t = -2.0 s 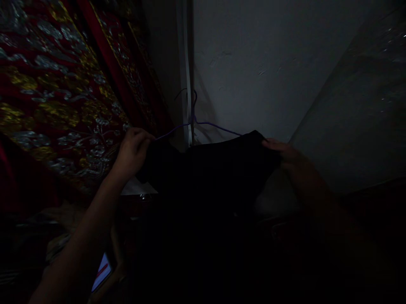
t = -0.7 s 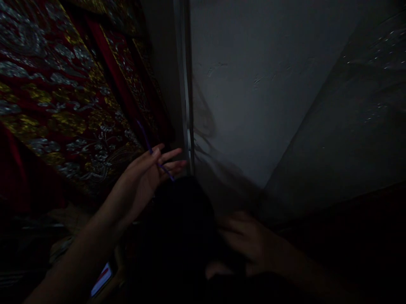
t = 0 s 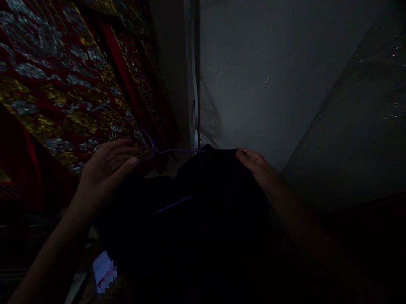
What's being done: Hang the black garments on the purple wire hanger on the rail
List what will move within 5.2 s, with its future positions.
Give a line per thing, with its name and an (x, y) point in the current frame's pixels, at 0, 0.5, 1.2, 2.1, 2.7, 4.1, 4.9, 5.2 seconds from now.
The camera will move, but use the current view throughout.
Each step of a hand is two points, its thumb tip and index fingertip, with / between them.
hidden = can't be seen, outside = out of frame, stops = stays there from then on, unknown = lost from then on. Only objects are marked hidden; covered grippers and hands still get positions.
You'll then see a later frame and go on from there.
black short-sleeved dress: (190, 228) (202, 221) (200, 222) (197, 220) (192, 216) (189, 224) (202, 252) (213, 244)
purple wire hanger: (162, 165) (174, 158) (194, 145) stops
left hand: (138, 162)/(131, 146) (195, 201)/(189, 203) (191, 214)/(191, 223) (199, 227)/(197, 225) (204, 225)/(203, 229) unknown

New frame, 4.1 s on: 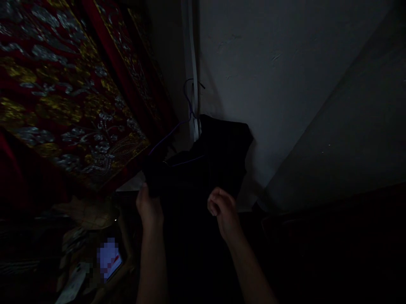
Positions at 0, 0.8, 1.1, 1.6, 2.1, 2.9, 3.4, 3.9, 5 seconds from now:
black short-sleeved dress: (190, 215) (204, 243) (216, 235) (220, 233) (184, 222) (202, 213) (212, 216) (200, 207) (186, 209)
purple wire hanger: (190, 133) (190, 133) (190, 133) (190, 133) (190, 133) (198, 127) (197, 126) (187, 121) (219, 123)
right hand: (210, 193)/(210, 203) (204, 202)/(199, 194) (227, 179)/(221, 179) (235, 168)/(238, 178) (211, 150)/(214, 155) (250, 129)/(250, 119) unknown

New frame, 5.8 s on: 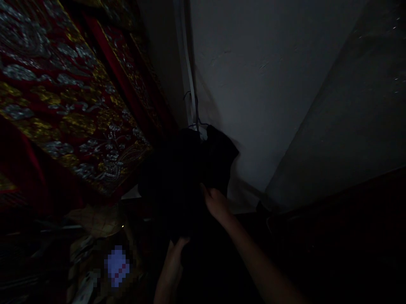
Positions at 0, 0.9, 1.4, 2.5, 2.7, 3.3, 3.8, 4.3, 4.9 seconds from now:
black short-sleeved dress: (190, 211) (201, 209) (199, 207) (189, 209) (190, 218) (214, 254) (223, 232) (197, 230) (213, 227)
purple wire hanger: (197, 129) (197, 129) (197, 129) (197, 129) (197, 129) (197, 129) (197, 129) (197, 129) (218, 133)
left hand: (187, 234)/(181, 226) (209, 223)/(208, 215) (202, 214)/(202, 213) (132, 147)/(135, 151) unknown
right hand: (200, 185)/(203, 202) (212, 210)/(217, 229) (201, 179)/(202, 190) (199, 178)/(201, 189) (206, 197)/(208, 212) (211, 215)/(206, 209) (231, 168)/(218, 159) (226, 156)/(234, 165) (239, 166)/(227, 163)

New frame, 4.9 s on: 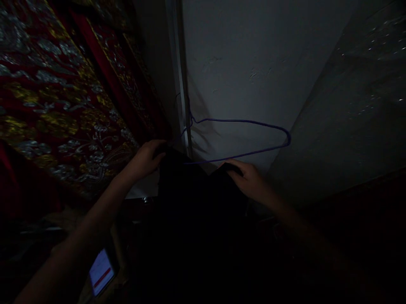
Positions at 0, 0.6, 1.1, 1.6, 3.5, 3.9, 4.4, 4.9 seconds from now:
black short-sleeved dress: (197, 232) (199, 243) (205, 239) (190, 230) (182, 236) (180, 235) (181, 205) (193, 212)
purple wire hanger: (206, 138) (210, 134) (199, 141) (206, 140) (167, 161) (147, 198) (179, 133) (186, 139)
left hand: (166, 153)/(170, 141) (176, 160)/(178, 164) (195, 230)/(200, 212) (160, 182)/(162, 184) (180, 163)/(188, 153) (132, 215)/(142, 220) (165, 193)/(171, 176) (182, 201)/(184, 196)
right hand: (226, 171)/(214, 168) (240, 194)/(226, 184) (210, 162)/(205, 161) (218, 158)/(229, 169) unknown

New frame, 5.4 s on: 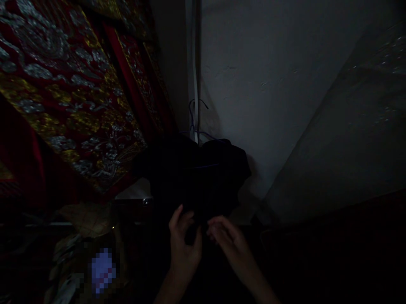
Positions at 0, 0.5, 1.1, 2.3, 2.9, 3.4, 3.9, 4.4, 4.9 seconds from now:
black short-sleeved dress: (197, 215) (194, 217) (188, 209) (198, 228) (203, 254) (193, 230) (189, 224) (201, 218) (213, 214)
purple wire hanger: (195, 142) (195, 142) (195, 142) (195, 142) (195, 142) (195, 142) (203, 145) (196, 139) (195, 138)
left hand: (197, 226)/(180, 208) (200, 232)/(190, 216) (204, 215)/(200, 199) (166, 199)/(178, 200) (194, 210)/(204, 215) (180, 225)/(180, 211) (157, 188)/(157, 191) (161, 153)/(167, 149) (165, 147)/(165, 139)
right hand: (216, 221)/(213, 225) (203, 213)/(206, 226) (207, 145)/(208, 155) (211, 200)/(212, 206) (207, 217)/(209, 225) (209, 159)/(204, 162) (222, 160)/(231, 170) (242, 150)/(248, 134) unknown

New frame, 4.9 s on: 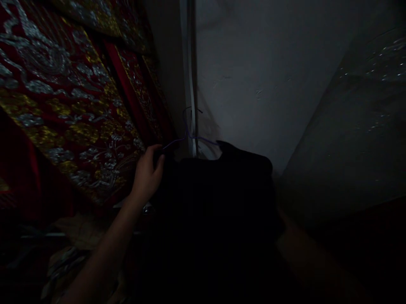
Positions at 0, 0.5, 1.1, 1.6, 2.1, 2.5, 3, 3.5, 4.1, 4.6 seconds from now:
black short-sleeved dress: (213, 224) (205, 215) (169, 252) (191, 223) (196, 221) (192, 224) (195, 227) (194, 226) (201, 226) (184, 226)
purple wire hanger: (193, 145) (185, 142) (155, 201) (217, 150) (199, 150) stops
left hand: (163, 155)/(163, 146) (158, 155)/(159, 152) (187, 168)/(188, 172) (169, 189)/(178, 194) (179, 222)/(175, 218) (181, 240)/(185, 245) (193, 255)/(191, 243) (205, 242)/(209, 246) (205, 170)/(210, 172) (117, 191)/(120, 191)

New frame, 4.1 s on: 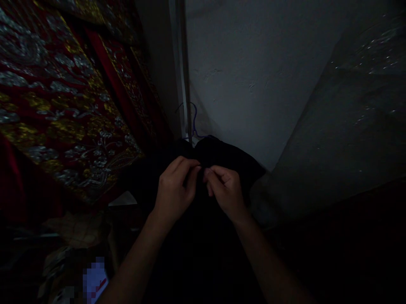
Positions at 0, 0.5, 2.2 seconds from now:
black short-sleeved dress: (193, 220) (178, 220) (199, 234)
left hand: (197, 165)/(202, 166) (109, 188)/(113, 188) (177, 205)/(177, 206)
right hand: (202, 168)/(203, 183) (201, 231)/(207, 253) (211, 224)/(214, 224)

